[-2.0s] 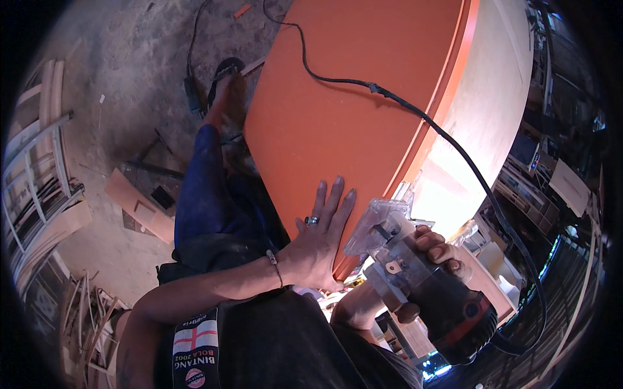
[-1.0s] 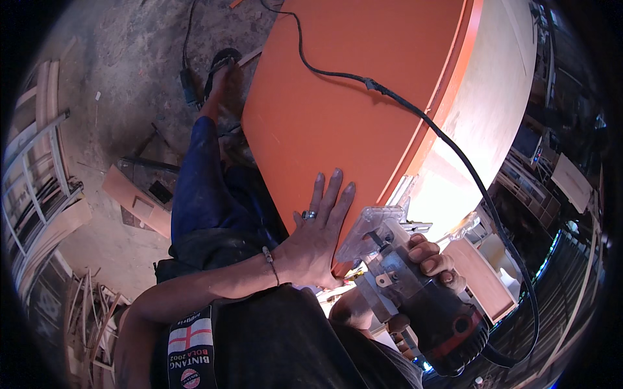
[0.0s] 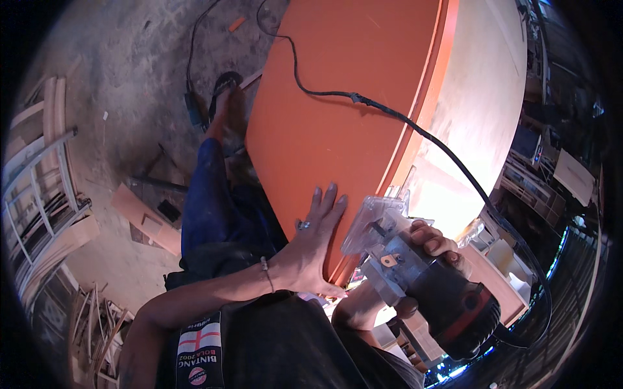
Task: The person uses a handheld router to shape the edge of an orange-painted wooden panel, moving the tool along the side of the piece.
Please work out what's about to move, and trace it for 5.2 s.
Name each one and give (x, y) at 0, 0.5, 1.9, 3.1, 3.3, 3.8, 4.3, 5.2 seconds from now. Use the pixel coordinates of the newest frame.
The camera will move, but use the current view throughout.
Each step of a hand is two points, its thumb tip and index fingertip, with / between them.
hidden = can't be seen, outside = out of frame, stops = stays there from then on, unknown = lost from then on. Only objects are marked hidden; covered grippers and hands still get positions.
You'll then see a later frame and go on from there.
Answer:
black and red corded trim router with clear base: (430, 284) (437, 276) (455, 253) (443, 269) (445, 267) (438, 275) (435, 279) (426, 289)
left hand: (342, 290)/(337, 200) (363, 230)/(348, 223) (377, 208)/(365, 206) (368, 224)/(358, 220) (366, 223)/(358, 218) (366, 230)/(355, 228) (365, 236)/(353, 233) (362, 245)/(346, 242)
right hand: (426, 282)/(439, 257) (404, 311)/(462, 247) (421, 295)/(485, 220) (412, 303)/(470, 246) (415, 305)/(469, 243) (407, 315)/(461, 252) (408, 314)/(461, 256) (417, 290)/(447, 266)

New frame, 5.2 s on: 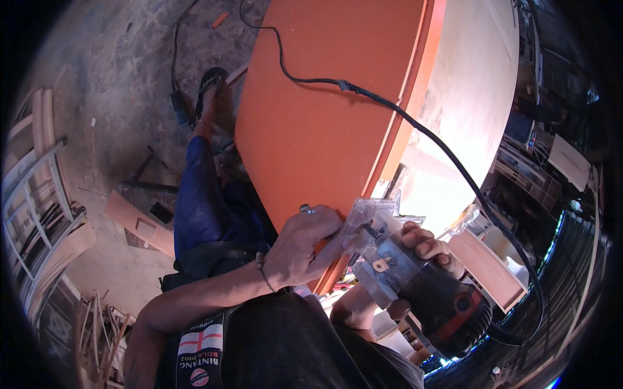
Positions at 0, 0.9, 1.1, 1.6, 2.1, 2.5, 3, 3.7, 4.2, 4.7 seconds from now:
black and red corded trim router with clear base: (422, 285) (414, 294) (413, 296) (411, 296) (413, 298) (415, 298) (426, 302) (445, 302) (439, 305) (440, 306)
left hand: (354, 241)/(338, 239) (345, 250)/(341, 243) (346, 252)/(340, 245) (346, 252)/(340, 246) (342, 255)/(343, 242) (345, 255)/(341, 245) (329, 244)/(330, 219) (363, 173)/(356, 119) (362, 146)/(364, 106) (359, 167)/(369, 111)
right hand: (412, 286)/(442, 261) (415, 303)/(437, 274) (389, 318)/(433, 275) (380, 324)/(434, 273) (392, 316)/(435, 277) (420, 292)/(432, 276) (437, 296)/(450, 280) (420, 311)/(464, 277) (413, 314)/(454, 277) (409, 314)/(453, 280)

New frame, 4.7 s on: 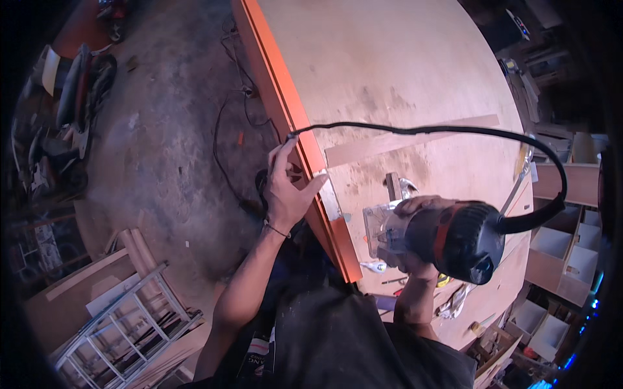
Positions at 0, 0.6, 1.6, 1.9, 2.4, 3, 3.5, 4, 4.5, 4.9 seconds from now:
black and red corded trim router with clear base: (433, 236) (435, 241) (418, 151) (326, 33) outside outside outside outside outside outside
left hand: (317, 174)/(293, 142) (326, 194)/(295, 163) (298, 105)/(270, 80) (279, 54)/(255, 36) (268, 27)/(246, 16) outside outside outside stops
right hand: (393, 257)/(430, 202) (399, 263)/(436, 209) (373, 170)/(408, 102) (294, 58)/(337, 15) (234, 1)/outside outside outside outside outside outside

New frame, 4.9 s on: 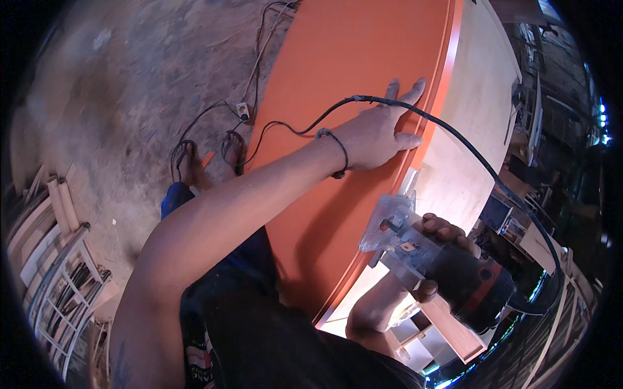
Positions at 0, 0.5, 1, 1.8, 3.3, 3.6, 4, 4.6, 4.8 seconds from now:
black and red corded trim router with clear base: (444, 265) (441, 267) (441, 267) (447, 260) (456, 247) (457, 246) (455, 245) (461, 234) (465, 230)
right hand: (425, 293)/(463, 233) (410, 305)/(465, 237) (414, 307)/(469, 241) (424, 304)/(474, 236) (442, 280)/(485, 217) (443, 281)/(485, 219) (434, 283)/(486, 218) (433, 278)/(492, 206) (442, 266)/(481, 194)

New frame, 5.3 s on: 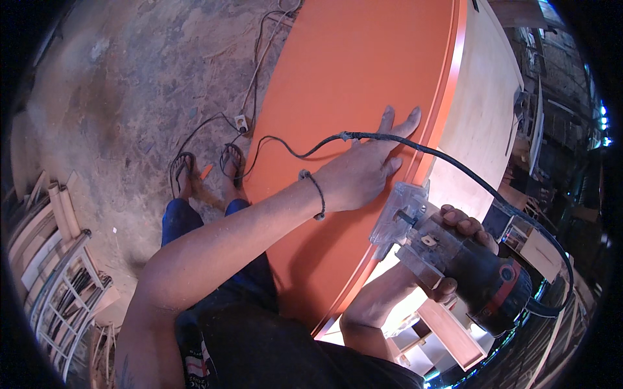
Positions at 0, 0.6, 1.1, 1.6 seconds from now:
right hand: (451, 296)/(479, 223) (441, 287)/(497, 223) (443, 286)/(485, 212) (451, 296)/(491, 226)

